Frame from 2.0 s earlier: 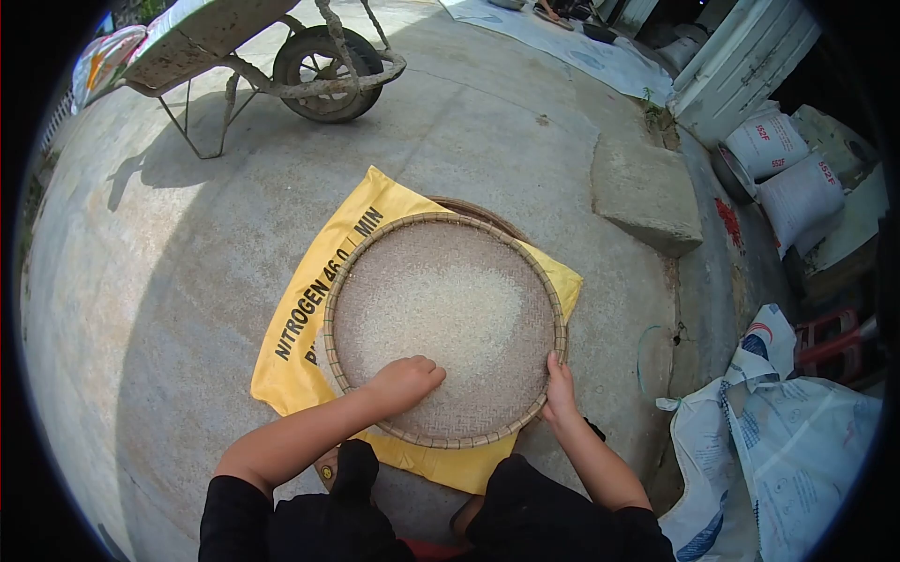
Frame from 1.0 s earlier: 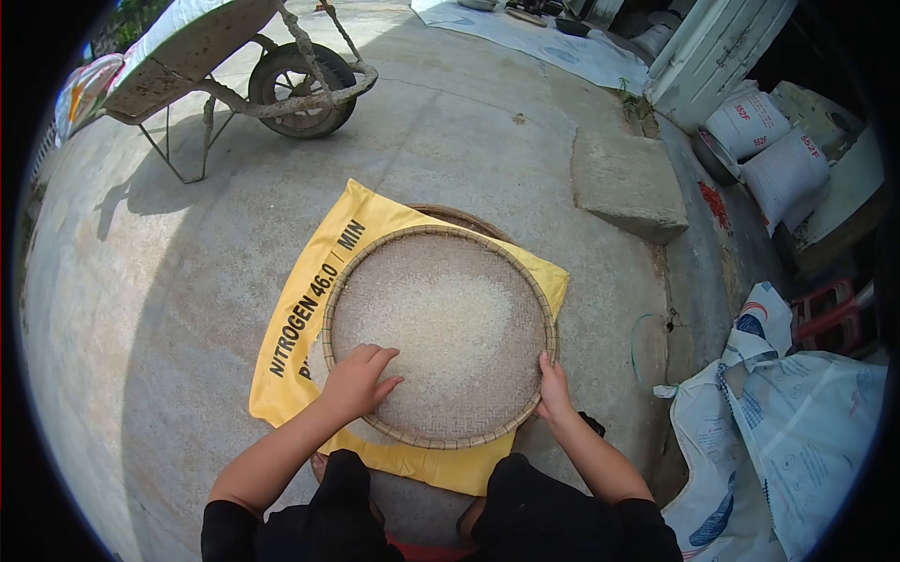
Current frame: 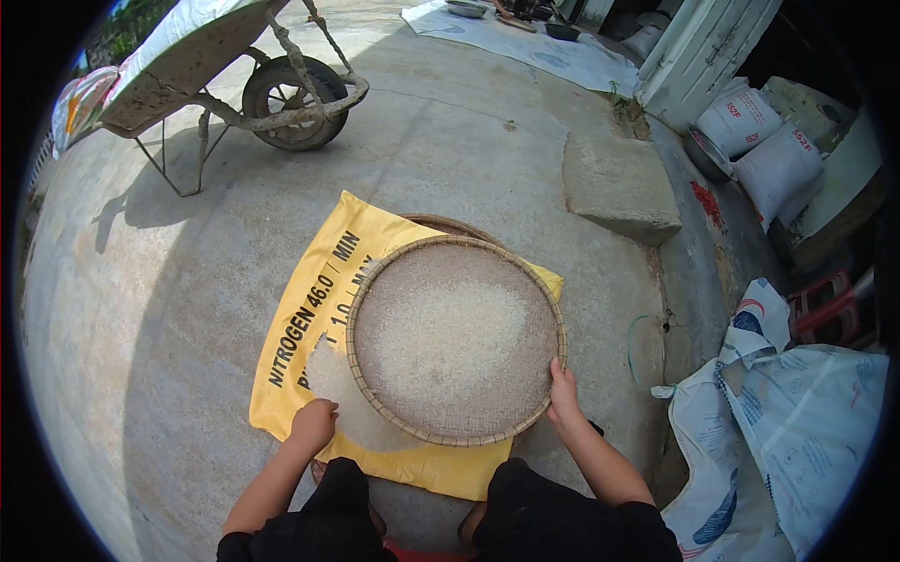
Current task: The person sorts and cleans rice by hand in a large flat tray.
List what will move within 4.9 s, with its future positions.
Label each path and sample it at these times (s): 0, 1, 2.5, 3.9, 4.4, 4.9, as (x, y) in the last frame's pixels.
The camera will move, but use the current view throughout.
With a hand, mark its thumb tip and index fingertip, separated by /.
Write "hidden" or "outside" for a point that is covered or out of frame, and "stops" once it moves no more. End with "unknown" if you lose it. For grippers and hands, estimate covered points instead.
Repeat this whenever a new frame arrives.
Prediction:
round woven bamboo tray of rice: (457, 340) (432, 334) (418, 323) (381, 338) (411, 341) (416, 350)
left hand: (335, 413)/(333, 403) (380, 360)/(378, 356) (322, 397)/(332, 370) (303, 403)/(307, 382) (318, 407)/(329, 385) (326, 410)/(334, 379)
right hand: (555, 358)/(544, 356) (539, 350)/(526, 346) (452, 390)/(449, 381) (522, 375)/(524, 354) (392, 330)/(389, 320) (393, 306)/(395, 304)

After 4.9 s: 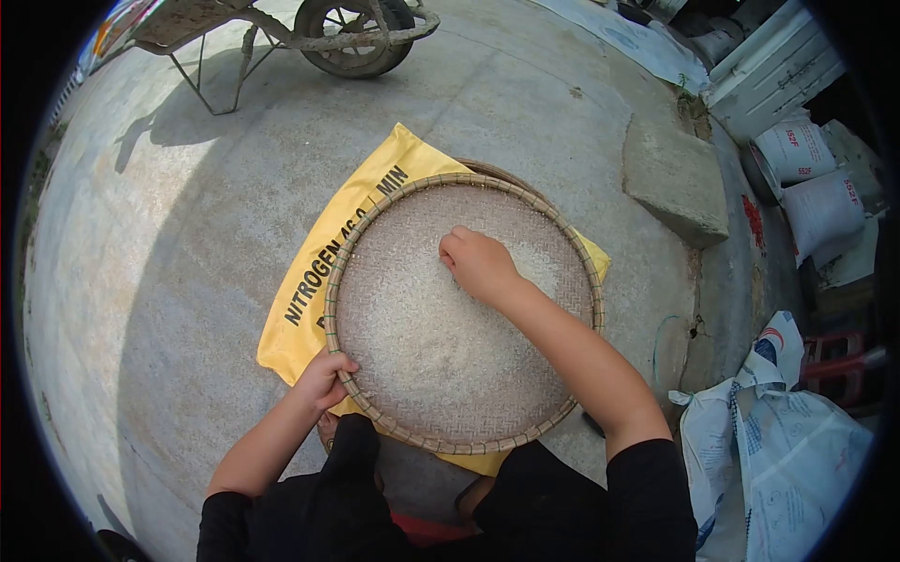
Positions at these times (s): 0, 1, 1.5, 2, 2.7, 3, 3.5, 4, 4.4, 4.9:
round woven bamboo tray of rice: (464, 312) (463, 317) (425, 300) (411, 282) (457, 298) (462, 305) (477, 313) (478, 314) (441, 309) (395, 288)
left hand: (352, 366)/(364, 330) (354, 368)/(365, 331) (324, 361)/(334, 330) (314, 351)/(323, 325) (352, 358)/(361, 321) (358, 361)/(367, 325) (371, 364)/(380, 324) (372, 364)/(381, 325) (336, 361)/(347, 330) (307, 352)/(315, 329)
right hand: (449, 259)/(451, 257) (458, 264)/(456, 260) (561, 308)/(564, 307) (560, 334)/(567, 329) (439, 272)/(443, 259) (436, 277)/(436, 270) (428, 274)/(427, 272) (434, 276)/(430, 274) (514, 300)/(516, 295) (540, 311)/(546, 302)

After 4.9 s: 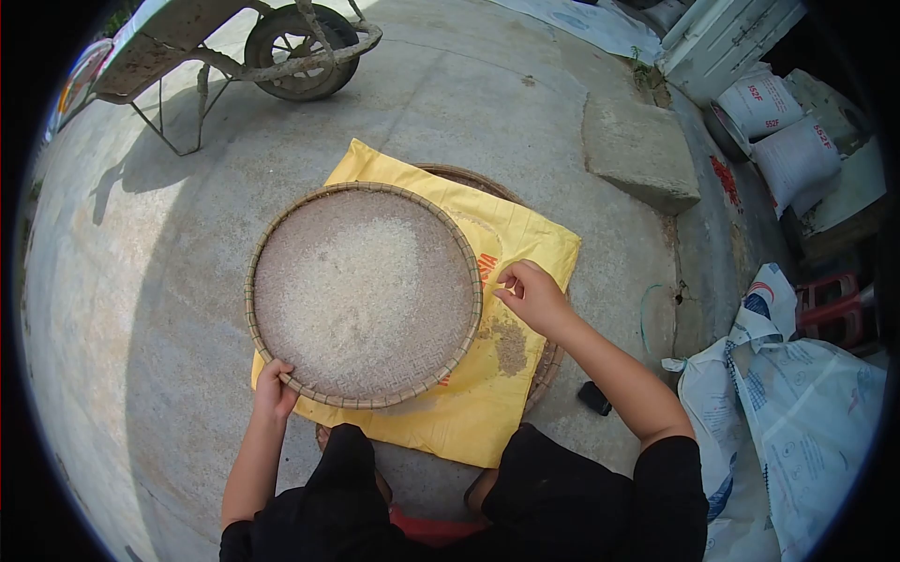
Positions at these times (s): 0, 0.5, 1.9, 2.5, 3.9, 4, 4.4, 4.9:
round woven bamboo tray of rice: (364, 295) (429, 303) (366, 302) hidden (428, 309) (432, 307) (435, 310) (419, 300)
left hand: (289, 366)/(295, 344) (335, 367)/(344, 338) (289, 374)/(295, 350) unknown
right hand: (499, 295)/(505, 285) (369, 285)/(369, 284) (547, 328)/(546, 317) (409, 272)/(406, 266) (424, 269)/(438, 241) (391, 286)/(405, 255) (402, 348)/(383, 325) (431, 342)/(434, 303)

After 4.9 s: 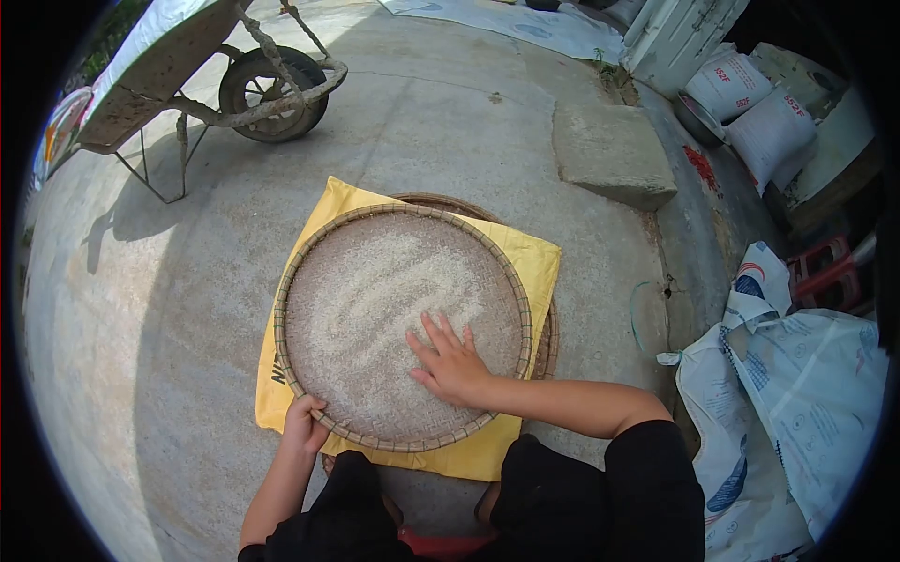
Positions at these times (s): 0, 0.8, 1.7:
round woven bamboo tray of rice: (404, 327) (423, 321) (418, 330)
left hand: (321, 404)/(327, 376) (317, 373)/(324, 354) (312, 327)/(319, 328)
right hand: (417, 366)/(416, 329) (525, 336)/(508, 329) (527, 307)/(517, 316)

